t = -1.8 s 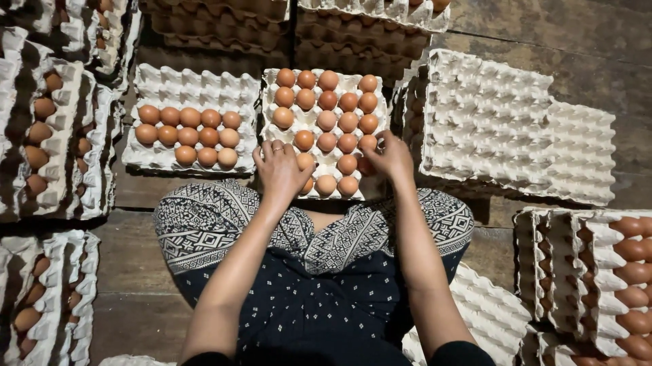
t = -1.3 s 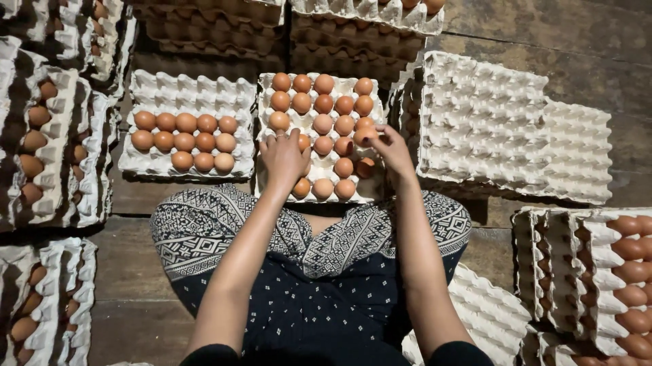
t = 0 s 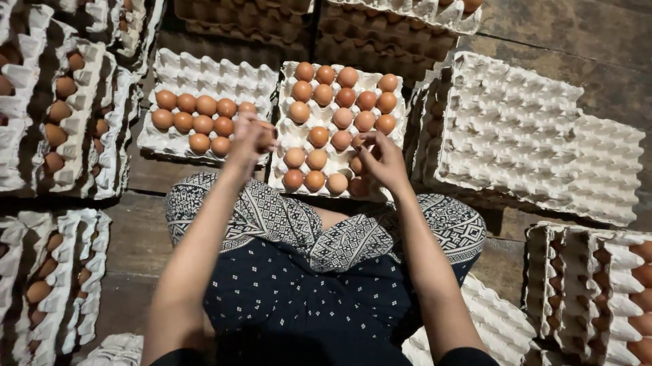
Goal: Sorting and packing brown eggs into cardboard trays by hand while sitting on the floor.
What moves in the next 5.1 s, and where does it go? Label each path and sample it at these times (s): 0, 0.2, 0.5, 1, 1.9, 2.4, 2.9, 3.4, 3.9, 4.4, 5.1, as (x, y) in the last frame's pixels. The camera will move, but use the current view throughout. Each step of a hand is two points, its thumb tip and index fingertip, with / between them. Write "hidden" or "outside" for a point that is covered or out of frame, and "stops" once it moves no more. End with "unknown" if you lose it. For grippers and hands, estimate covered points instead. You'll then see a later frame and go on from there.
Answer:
brown egg: (264, 134) (206, 134) (202, 139) (193, 140) (157, 132) stops
brown egg: (337, 183) (337, 183) (336, 181) (333, 166) (231, 148) (185, 140) (178, 137) stops
light brown egg: (300, 112) (300, 112) (300, 112) (300, 112) (300, 112) (300, 112) (300, 112) (300, 112) (300, 112) (296, 109) (262, 110)
brown egg: (367, 100) (367, 100) (367, 100) (367, 100) (367, 100) (367, 100) (367, 100) (367, 100) (367, 100) (364, 98) (375, 119)
left hand: (261, 120)/(271, 120) (200, 118)/(206, 121) (189, 119)/(194, 123) (171, 128)/(178, 127) (173, 136)/(153, 121) (176, 140)/(154, 123) (137, 130)/(122, 130) (265, 102)/(251, 90) (292, 123)/(290, 104) (303, 123)/(286, 105) (250, 104)/(256, 103)
right hand: (360, 151)/(360, 138) (339, 183)/(343, 166) (337, 195)/(338, 173) (321, 171)/(320, 162) (172, 148)/(171, 130) (192, 153)/(178, 131) (334, 79)/(329, 66) (428, 127)/(425, 118) (374, 110)/(377, 96) (358, 104)/(364, 86) (371, 116)/(374, 107)

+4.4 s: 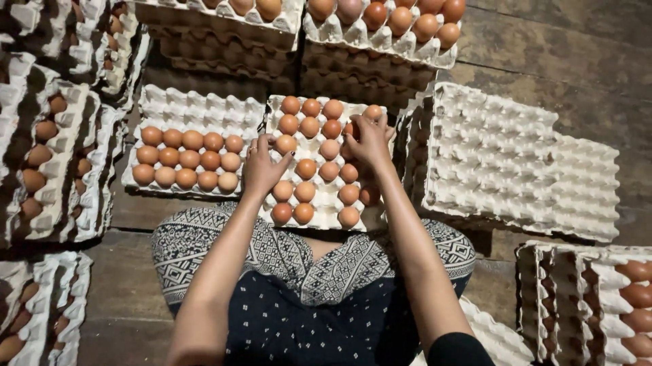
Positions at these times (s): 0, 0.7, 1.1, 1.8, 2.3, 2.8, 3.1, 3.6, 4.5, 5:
light brown egg: (285, 144) (252, 147) (228, 162) (175, 149) (179, 140) (202, 133) (232, 130) (231, 130) (236, 124) (236, 124)
brown egg: (351, 129) (363, 152) (319, 161) (222, 125) stops
left hand: (293, 158)/(275, 141) (240, 143)/(245, 140) (210, 144)/(216, 147) (160, 148)/(167, 142) (164, 142)/(173, 136) (189, 134)/(198, 138) (187, 140)/(181, 135) (190, 138)/(189, 135) (233, 141)/(225, 133) (277, 134)/(267, 117)
right hand: (346, 135)/(350, 118) (359, 149)/(361, 140) (323, 164)/(320, 144) (223, 134)/(222, 116) (219, 127)/(215, 113) (204, 141)/(197, 126) (234, 140)/(233, 121) (235, 134)/(228, 127) (366, 135)/(370, 135) (377, 160)/(376, 158)

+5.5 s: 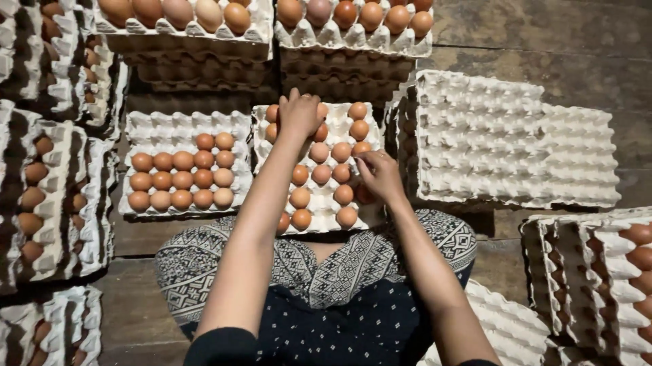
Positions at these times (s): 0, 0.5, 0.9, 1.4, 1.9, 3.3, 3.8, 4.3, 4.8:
light brown egg: (225, 141) (225, 141) (225, 141) (225, 141) (225, 141) (224, 143) (206, 144) (203, 144) (200, 143)
brown egg: (205, 142) (205, 142) (205, 142) (205, 142) (205, 142) hidden hidden (198, 134) (224, 139)
brown egg: (319, 110) (276, 122) (178, 131) (184, 146) (183, 147) (176, 144) stops
left hand: (321, 113)/(317, 104) (266, 128)/(274, 107) (185, 131)/(170, 120) (192, 148)/(179, 140) (189, 149)/(176, 141) (224, 142)/(220, 146) (202, 144)/(201, 138) (208, 141)/(198, 126) (226, 143)/(226, 136)

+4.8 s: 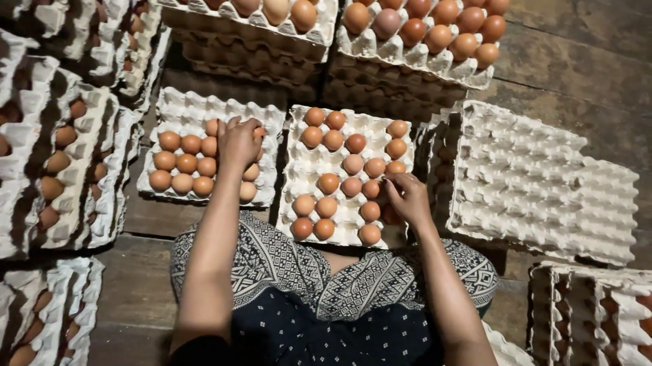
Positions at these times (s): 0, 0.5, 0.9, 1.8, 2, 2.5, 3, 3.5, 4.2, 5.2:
brown egg: (333, 140) (333, 140) (316, 140) (326, 135) stops
brown egg: (396, 147) (396, 147) (391, 144) (375, 175) (352, 183) (195, 122) stops
left hand: (259, 135)/(259, 128) (329, 152)/(332, 127) (325, 153)/(309, 128) (354, 177)/(353, 150) (358, 203)/(362, 170) (176, 114)/(191, 113) (196, 127)/(187, 115) (196, 120)/(184, 110) (294, 165)/(292, 148) (304, 215)/(298, 191)
right hand: (387, 184)/(383, 181) (394, 180)/(391, 176) (398, 150)/(403, 136) (378, 155)/(371, 161) (370, 156)/(351, 160) (399, 151)/(374, 154) (390, 154)/(370, 156) (398, 153)/(392, 146) (359, 167)/(364, 149) (336, 193)/(340, 177)

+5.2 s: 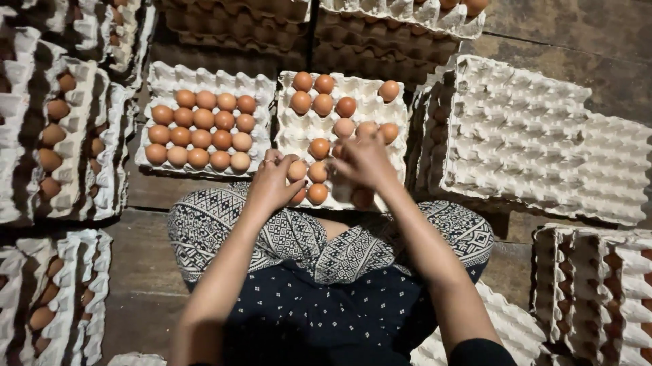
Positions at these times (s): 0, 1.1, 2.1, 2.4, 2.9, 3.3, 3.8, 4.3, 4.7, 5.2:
light brown egg: (318, 172) (238, 155) (171, 99) (172, 97) (161, 94) (168, 92) stops
brown egg: (317, 193) hidden hidden hidden (317, 164) (336, 147) (522, 123) (506, 137) (513, 141) (513, 141)
left hand: (303, 186)/(295, 162) (226, 138)/(231, 136) (172, 104)/(162, 85) (174, 103)/(165, 87) (179, 102)/(156, 79) (295, 190)/(276, 172) (303, 193)/(287, 177) (300, 175)/(283, 156) stops
right hand: (334, 162)/(337, 145) (303, 199)/(300, 179) (315, 207)/(310, 188) (312, 203)/(302, 183) (322, 177)/(316, 148) (340, 159)/(341, 131) (517, 126)/(541, 116) (497, 142)/(517, 130) (379, 157)/(384, 151) (358, 152)/(364, 135)

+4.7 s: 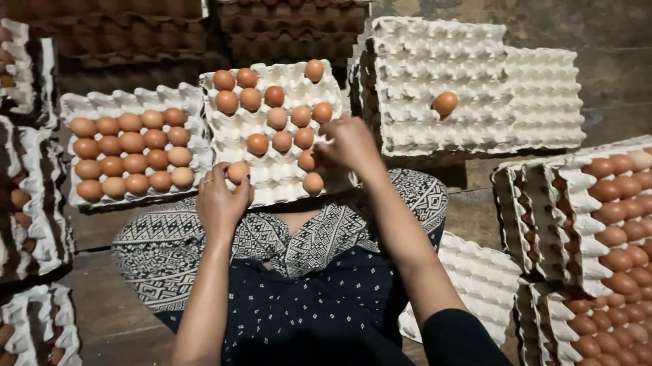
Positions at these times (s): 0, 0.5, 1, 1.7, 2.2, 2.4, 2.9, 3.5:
brown egg: (304, 138) (304, 135) (331, 111) (464, 92) (473, 99) (472, 100) (466, 102) (466, 102)
pinkish brown egg: (282, 141) (282, 141) (282, 141) (293, 133) (368, 129) (377, 129) (437, 123) (458, 124)
left hand: (248, 182)/(228, 168) (249, 182)/(229, 169) (264, 170)/(245, 151) (292, 139)/(288, 125) (358, 127)/(368, 110) (369, 127)/(378, 109) (440, 138)/(440, 109) (457, 139)/(458, 117)
right hand: (324, 147)/(326, 139) (302, 146)/(304, 128) (334, 114)/(326, 92) (460, 98)/(476, 73) (466, 111)/(485, 86) (467, 107)/(485, 86) (492, 110)/(501, 92) (493, 99)/(498, 91)

